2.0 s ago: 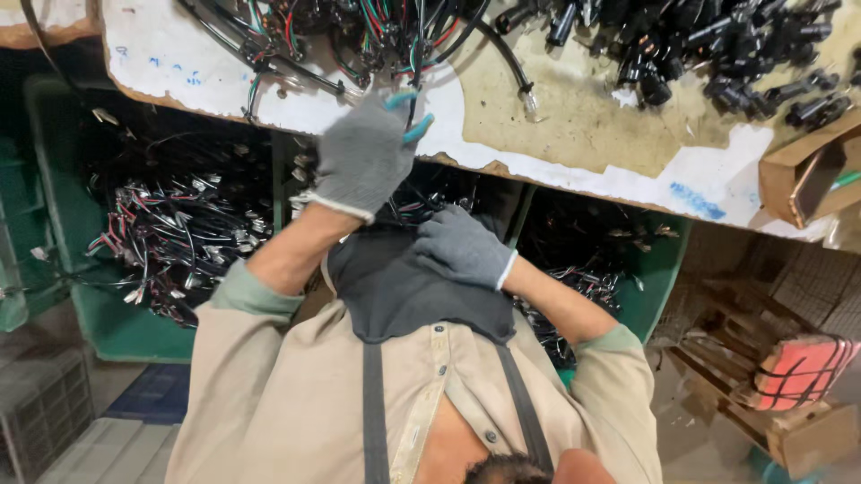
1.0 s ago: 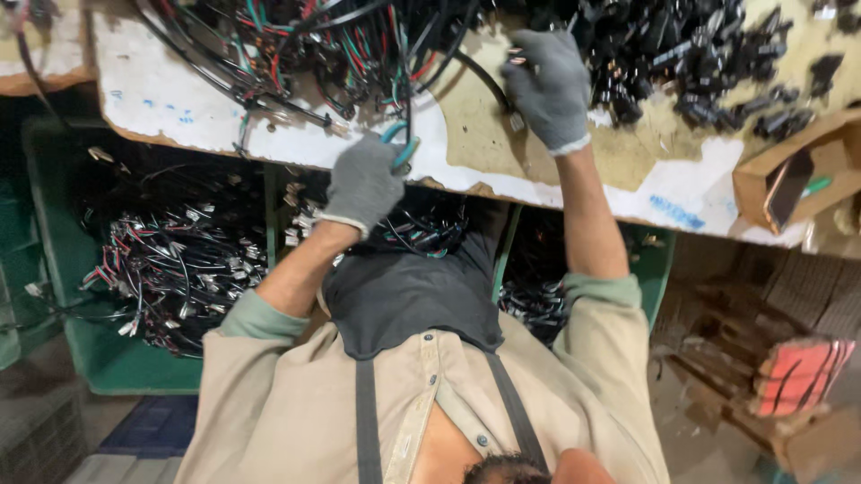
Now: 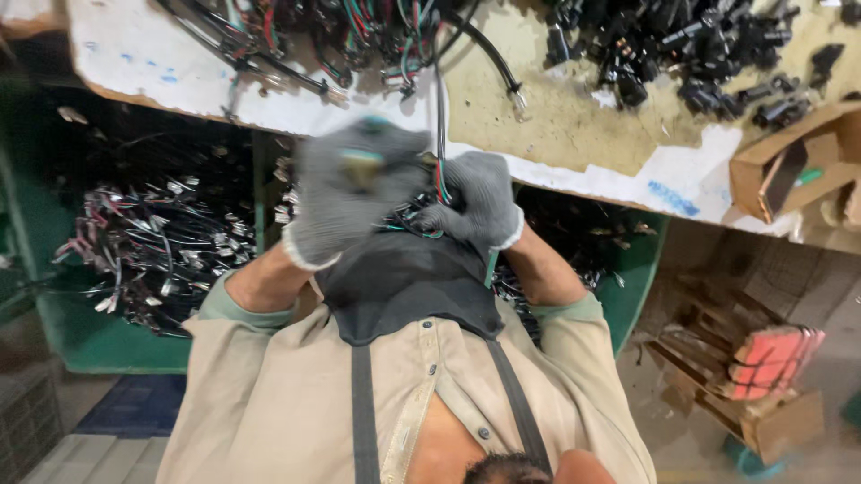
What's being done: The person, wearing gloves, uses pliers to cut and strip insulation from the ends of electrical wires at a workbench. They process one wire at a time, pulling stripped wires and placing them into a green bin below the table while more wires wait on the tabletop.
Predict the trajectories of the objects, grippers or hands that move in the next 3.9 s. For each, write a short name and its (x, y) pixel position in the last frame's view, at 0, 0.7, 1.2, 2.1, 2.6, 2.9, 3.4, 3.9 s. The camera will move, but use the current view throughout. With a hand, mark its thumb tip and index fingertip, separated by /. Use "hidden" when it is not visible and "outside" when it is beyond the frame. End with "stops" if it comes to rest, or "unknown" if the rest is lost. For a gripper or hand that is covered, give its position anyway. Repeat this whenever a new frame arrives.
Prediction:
teal and yellow pliers: (363, 156) (399, 47) (425, 120) (415, 132) (274, 163) (444, 355) (369, 75) (430, 128)
black cable with red and green leads: hidden hidden (432, 45) (451, 91) (425, 128) (376, 173) hidden hidden
black cylindrical switch housing: hidden hidden (551, 29) (479, 175) (444, 191) hidden hidden hidden
left hand: (415, 175)/(421, 141) (421, 66)/(391, 68) (430, 128)/(428, 120) (447, 176)/(448, 161) (374, 202)/(363, 173) (476, 323)/(496, 317) (396, 97)/(393, 78) (417, 138)/(424, 128)
right hand: (419, 226)/(437, 189) (412, 245)/(419, 216) (542, 41)/(560, 25) (445, 195)/(471, 160) (413, 227)/(444, 202) (409, 255)/(401, 211) (396, 255)/(385, 242) (601, 53)/(630, 27)

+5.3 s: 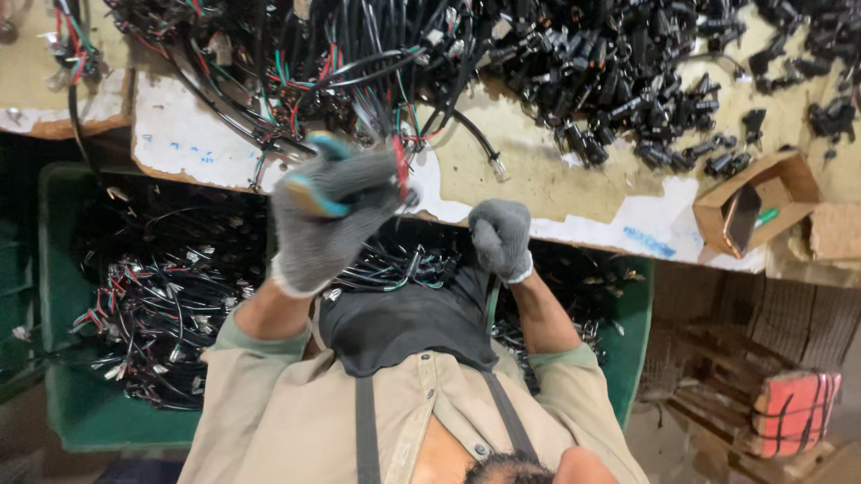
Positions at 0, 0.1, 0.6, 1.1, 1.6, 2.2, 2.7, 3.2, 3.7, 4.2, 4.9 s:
teal and yellow pliers: (323, 181) (408, 156) (374, 173) (425, 195) (429, 198) (403, 191) (411, 210) (397, 213) (393, 216) (368, 188) (372, 240)
black cylindrical switch housing: hidden hidden (480, 241) (461, 259) (458, 260) (459, 258) (472, 246) (480, 238) (483, 245) (483, 244) (461, 268)
left hand: (397, 200)/(393, 169) (429, 172)/(433, 154) (413, 189)/(408, 145) (386, 160)/(415, 145) (388, 157)/(428, 165) (355, 135)/(411, 170) (440, 242)/(446, 225) (428, 228)/(431, 213) (424, 221)/(428, 209) (362, 193)/(385, 171) (352, 263)/(399, 227)
right hand: (481, 221)/(478, 225) (482, 214)/(479, 215) (450, 227)/(468, 229) (422, 255)/(440, 228) (427, 253)/(439, 224) (423, 263)/(435, 238) (433, 258)/(464, 227) (451, 234)/(458, 220) (445, 246)/(465, 213) (452, 233)/(469, 211) (426, 255)/(445, 230)

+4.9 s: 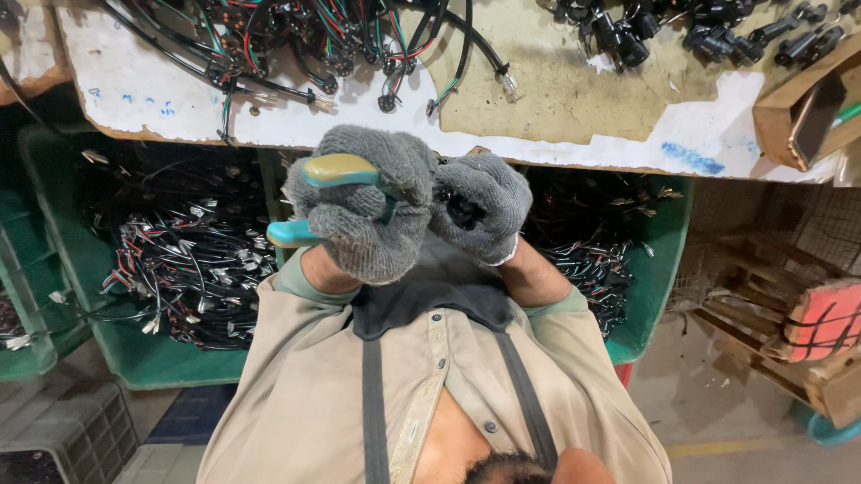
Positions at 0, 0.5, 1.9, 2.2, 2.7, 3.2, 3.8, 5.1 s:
teal and yellow pliers: (343, 202) (258, 202) (403, 168) (431, 180) (402, 137) (389, 118) (422, 160) (315, 93)
black cylindrical switch housing: (463, 211) (460, 209) (458, 186) (457, 186) (476, 179) (481, 181) (474, 204) hidden
black cable with red and green leads: hidden hidden hidden hidden hidden (467, 72) (445, 109) hidden
left hand: (320, 234)/(377, 180) (286, 241)/(342, 180) (430, 181)/(430, 162) (445, 201)/(454, 180) (444, 157)/(429, 133) (424, 151)/(431, 141) (459, 200)/(454, 196) (332, 82)/(331, 24)
right hand: (423, 199)/(441, 169) (426, 192)/(441, 170) (442, 179)/(453, 162) (419, 198)/(451, 166) (453, 176)/(469, 167) (458, 181)/(466, 164) (443, 241)/(462, 186) (410, 248)/(408, 225)

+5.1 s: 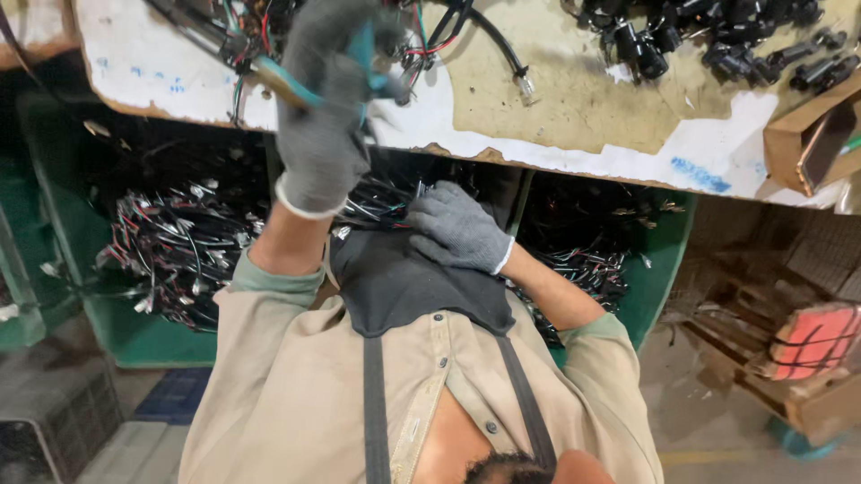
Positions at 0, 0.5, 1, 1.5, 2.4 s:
teal and yellow pliers: (336, 83) (396, 96) (436, 107) (416, 88) (352, 202)
black cable with red and green leads: hidden hidden (423, 25) (419, 9) (436, 122)
left hand: (355, 74)/(357, 13) (409, 109)/(407, 95) (426, 115)/(432, 102) (429, 113)/(442, 71) (422, 206)/(430, 162)
right hand: (414, 245)/(412, 222) (548, 73)/(564, 63) outside (600, 65)/(572, 51) (435, 223)/(434, 205)

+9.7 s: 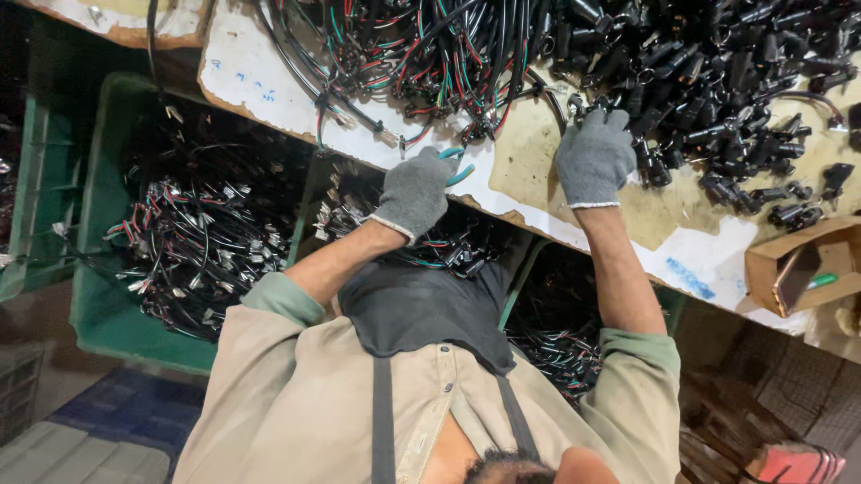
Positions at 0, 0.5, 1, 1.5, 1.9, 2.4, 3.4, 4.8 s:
teal and yellow pliers: (452, 165) (412, 154) (456, 213) (377, 166) (445, 369) (442, 165) (453, 201) (413, 159)
black cable with red and green leads: hidden (510, 102) (505, 183) (507, 184) (434, 229) hidden hidden hidden
black cylindrical switch housing: (592, 110) (608, 157) (491, 254) (489, 259) hidden hidden hidden hidden
black cable with red and green leads: hidden hidden hidden hidden hidden hidden (499, 164) (517, 210)
black cylindrical switch housing: hidden hidden hidden hidden hidden hidden (488, 247) (554, 274)
left hand: (438, 182)/(450, 168) (449, 207)/(467, 171) (480, 244)/(494, 220) (438, 207)/(450, 172) (462, 383)/(476, 377) (445, 183)/(440, 173) (483, 232)/(492, 211) (426, 168)/(423, 146)
right hand: (569, 129)/(594, 124) (615, 169)/(607, 140) (457, 275)/(477, 223) (448, 263)/(476, 247) (438, 295)/(439, 282) (567, 153)/(595, 146) (453, 267)/(472, 216) (518, 253)/(522, 252)

